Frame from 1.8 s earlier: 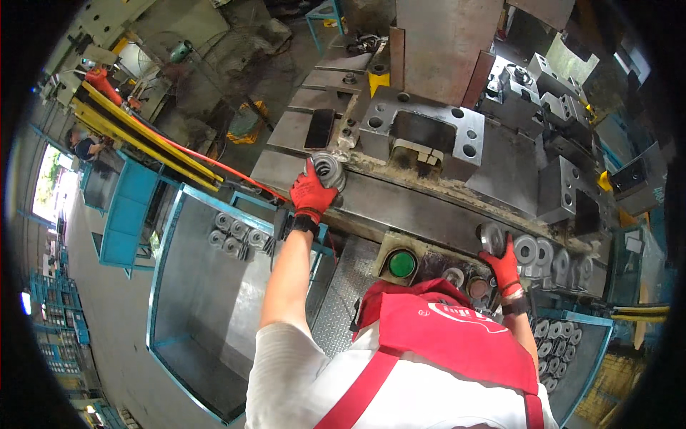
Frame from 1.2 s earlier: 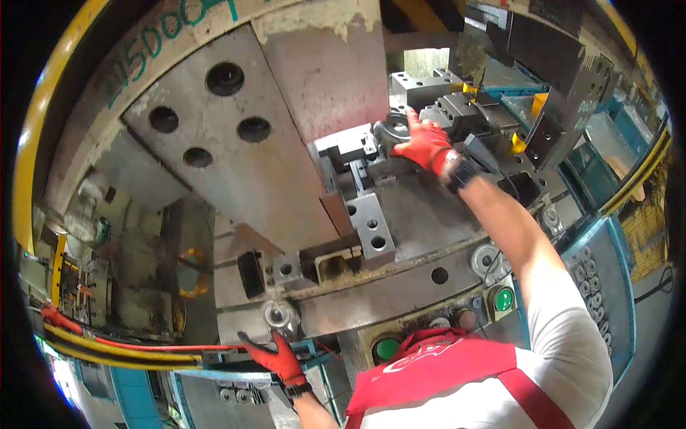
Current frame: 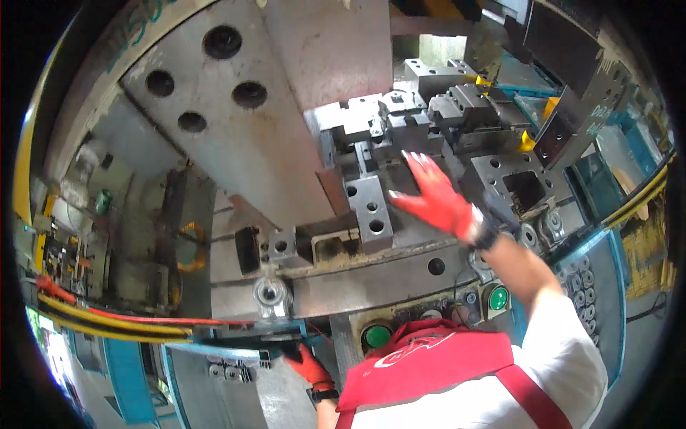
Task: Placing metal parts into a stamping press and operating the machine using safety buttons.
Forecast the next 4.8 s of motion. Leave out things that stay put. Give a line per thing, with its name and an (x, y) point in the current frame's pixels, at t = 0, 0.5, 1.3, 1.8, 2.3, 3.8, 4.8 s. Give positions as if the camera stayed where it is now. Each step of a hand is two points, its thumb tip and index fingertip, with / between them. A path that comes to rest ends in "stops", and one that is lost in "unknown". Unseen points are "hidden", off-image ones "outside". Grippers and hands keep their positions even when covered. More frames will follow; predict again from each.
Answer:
round stamped metal part: (398, 101) (398, 101) hidden hidden (399, 100) (330, 296) (317, 293)
round stamped metal part: (484, 258) (484, 258) (484, 258) (484, 258) (484, 258) (479, 264) (403, 101)
left hand: (302, 345)/(285, 344) (380, 335)/(349, 331) (369, 339)/(339, 333) (376, 341)/(348, 332) (422, 125)/(378, 102) (350, 311)/(302, 297) (329, 323)/(301, 316)
right hand: (397, 199)/(414, 155) (499, 292)/(514, 283) (485, 302)/(509, 287) (484, 303)/(507, 288) (482, 308)/(505, 293) (480, 283)/(496, 241) (391, 107)/(413, 94)

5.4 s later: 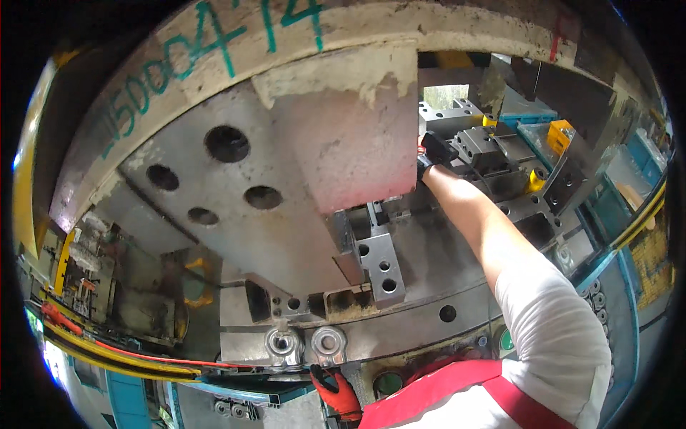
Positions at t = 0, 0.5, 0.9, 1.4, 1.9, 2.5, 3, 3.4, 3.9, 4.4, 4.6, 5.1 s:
round stamped metal part: hidden hidden hidden hidden (404, 142) (404, 142) (401, 144) (399, 146) (396, 148) (381, 132) (401, 145) (359, 349)
left hand: (337, 376)/(313, 370) (340, 389)/(328, 392) (342, 392)/(323, 388) (343, 394)/(328, 390) (387, 379)/(365, 369) (383, 376)/(355, 372) (375, 378)/(352, 372) (389, 378)/(366, 368) (424, 165)/(381, 147) (407, 143)/(363, 128) (420, 183)/(378, 151) (381, 366)/(331, 348)
right hand: (391, 164)/(403, 150) (393, 161)/(413, 136) (401, 157)/(417, 142) (386, 190)/(397, 171) (518, 323)/(529, 311) (500, 339)/(518, 322) (497, 341)/(516, 326) (495, 342)/(514, 326) (491, 349)/(514, 332) (508, 337)/(525, 322) (505, 314)/(528, 288) (506, 301)/(521, 266)

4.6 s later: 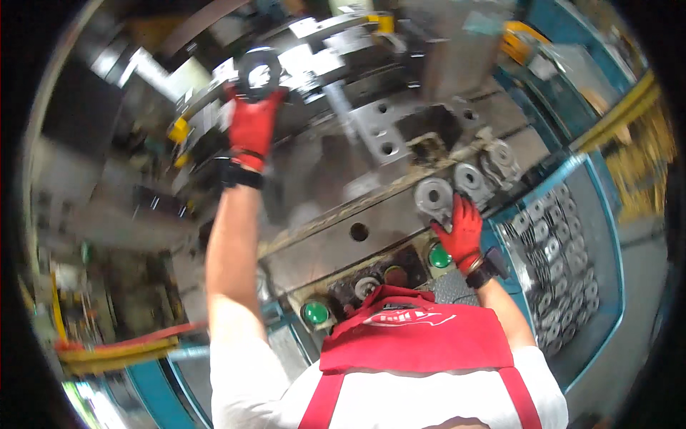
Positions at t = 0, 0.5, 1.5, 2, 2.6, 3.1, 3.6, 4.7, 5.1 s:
round stamped metal part: (258, 73) (275, 283) (250, 281) stops
round stamped metal part: (433, 196) (436, 191) (277, 71) hidden hidden (276, 72) stops
left hand: (275, 106)/(228, 90) (299, 298)/(251, 287) (265, 306)/(239, 306) (266, 310)/(245, 311) (276, 329)/(260, 330) (327, 315)/(310, 309) (325, 313)/(305, 309) (311, 265)/(291, 245) (291, 79)/(248, 76)
right hand: (434, 227)/(457, 195) (440, 211)/(450, 170) (276, 88)/(307, 52) (284, 87)/(285, 83) (266, 105)/(295, 69) (450, 239)/(467, 221) (443, 253)/(465, 234) (441, 254)/(464, 235) (439, 261)/(463, 240)

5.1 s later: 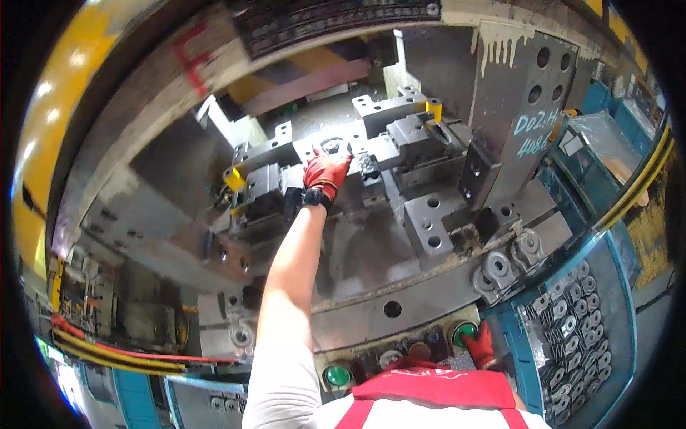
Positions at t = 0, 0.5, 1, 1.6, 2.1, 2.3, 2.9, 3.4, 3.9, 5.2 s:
round stamped metal part: (332, 148) (313, 137) (345, 324) (280, 331) stops
round stamped metal part: (497, 266) (497, 266) (494, 261) (498, 263) (398, 247) (350, 172) (340, 157) (334, 147) stops
left hand: (349, 158)/(309, 147) (339, 149)/(290, 135) (363, 352)/(310, 315) (299, 343)/(259, 327) (290, 343)/(256, 335) (270, 359)/(241, 353) (278, 372)/(255, 369) (286, 379)/(268, 373) (354, 372)/(332, 368) (349, 369)/(329, 368)
right hand: (460, 339)/(484, 320) (465, 333)/(480, 322) (488, 275)/(509, 253) (501, 274)/(516, 249) (408, 277)/(420, 214) (351, 196)/(373, 144) (330, 160)/(335, 153) (328, 220)/(340, 184) (481, 323)/(497, 307) (481, 312)/(488, 301)

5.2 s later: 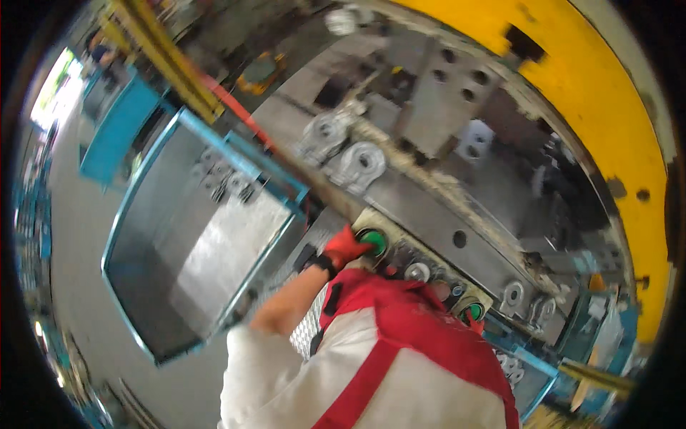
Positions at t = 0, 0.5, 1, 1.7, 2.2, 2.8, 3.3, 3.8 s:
round stamped metal part: (541, 104) (541, 104) (535, 102) (455, 218) (357, 157) (359, 158) (355, 162) (355, 162)
round stamped metal part: (513, 294) (513, 294) (513, 294) (510, 293) (511, 291) (559, 151) hidden hidden
left hand: (372, 246)/(350, 229) (529, 162)/(529, 123) (541, 121)/(529, 78) (449, 250)/(444, 185) (365, 178)/(343, 136) (356, 179)/(333, 148) (318, 184)/(299, 163) (318, 195)/(300, 175)
right hand: (466, 311)/(473, 309) (451, 310)/(470, 318) (444, 314)/(464, 323) (490, 302)/(520, 300) (502, 302)/(519, 293) (543, 164)/(570, 152) (525, 103)/(539, 112) (524, 109)/(532, 114)

